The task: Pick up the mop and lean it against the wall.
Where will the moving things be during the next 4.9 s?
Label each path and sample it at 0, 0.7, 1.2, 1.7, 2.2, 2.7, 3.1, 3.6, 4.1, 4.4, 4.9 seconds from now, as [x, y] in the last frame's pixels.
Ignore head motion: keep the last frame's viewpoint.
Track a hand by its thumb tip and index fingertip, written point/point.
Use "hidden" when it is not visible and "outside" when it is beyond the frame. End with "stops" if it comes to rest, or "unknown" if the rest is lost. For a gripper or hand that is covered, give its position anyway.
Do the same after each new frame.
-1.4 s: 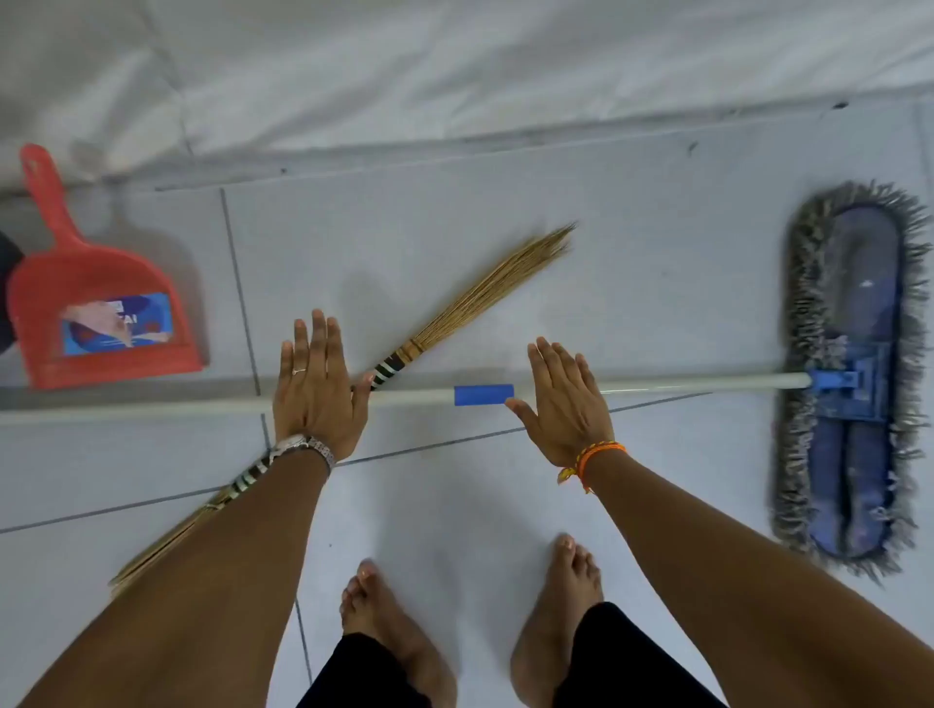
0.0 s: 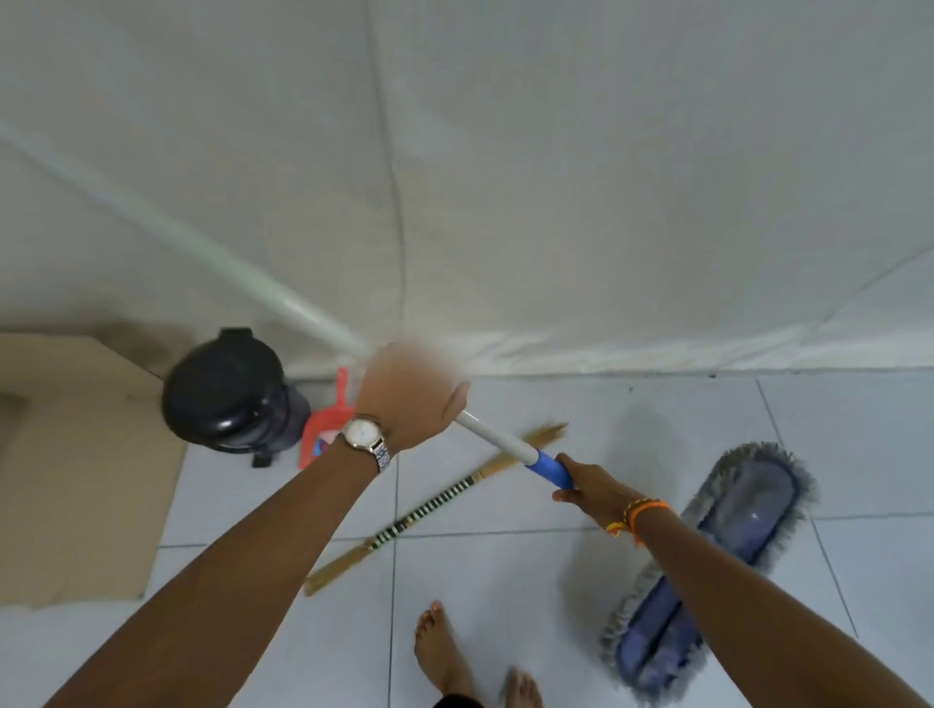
blue flat mop with white handle: [549, 469] [154, 495] outside outside outside outside outside outside outside [118, 451] [118, 451]
left hand: [451, 385]/[413, 403] outside outside outside outside outside outside outside outside outside [30, 472]/[42, 450]
right hand: [555, 494]/[557, 477] [239, 489]/[241, 443] outside outside outside outside outside outside outside outside [138, 622]/[196, 593]

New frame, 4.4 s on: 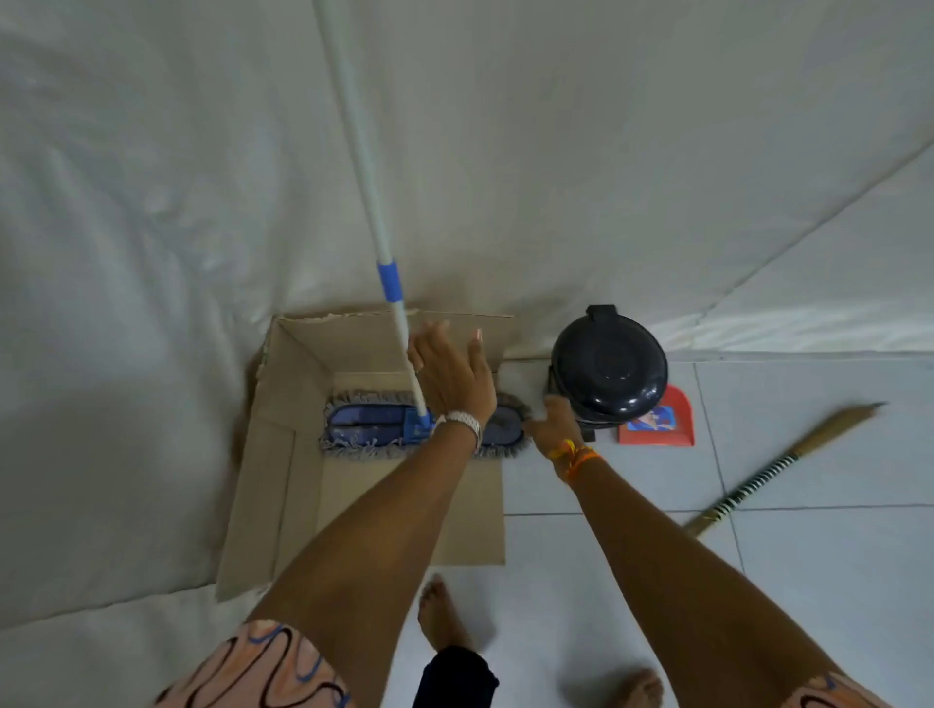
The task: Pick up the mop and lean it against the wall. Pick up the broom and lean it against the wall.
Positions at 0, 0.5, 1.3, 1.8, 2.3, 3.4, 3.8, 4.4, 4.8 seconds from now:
straw broom with striped handle: [759, 480] [759, 480] [759, 480] [759, 480] [758, 491] [911, 440] [793, 462] [535, 429] [408, 382]
left hand: [475, 333]/[451, 331] [801, 462]/[756, 439] [837, 436]/[799, 443] [741, 530]/[752, 525] [698, 535]/[692, 537] outside [880, 320]/[879, 330] [558, 284]/[562, 308] [377, 239]/[391, 245]
right hand: [528, 425]/[548, 402] outside outside [827, 498]/[805, 474] [777, 491]/[760, 482] [925, 464]/[909, 452] [784, 483]/[762, 460] [538, 460]/[519, 439] [419, 410]/[410, 394]

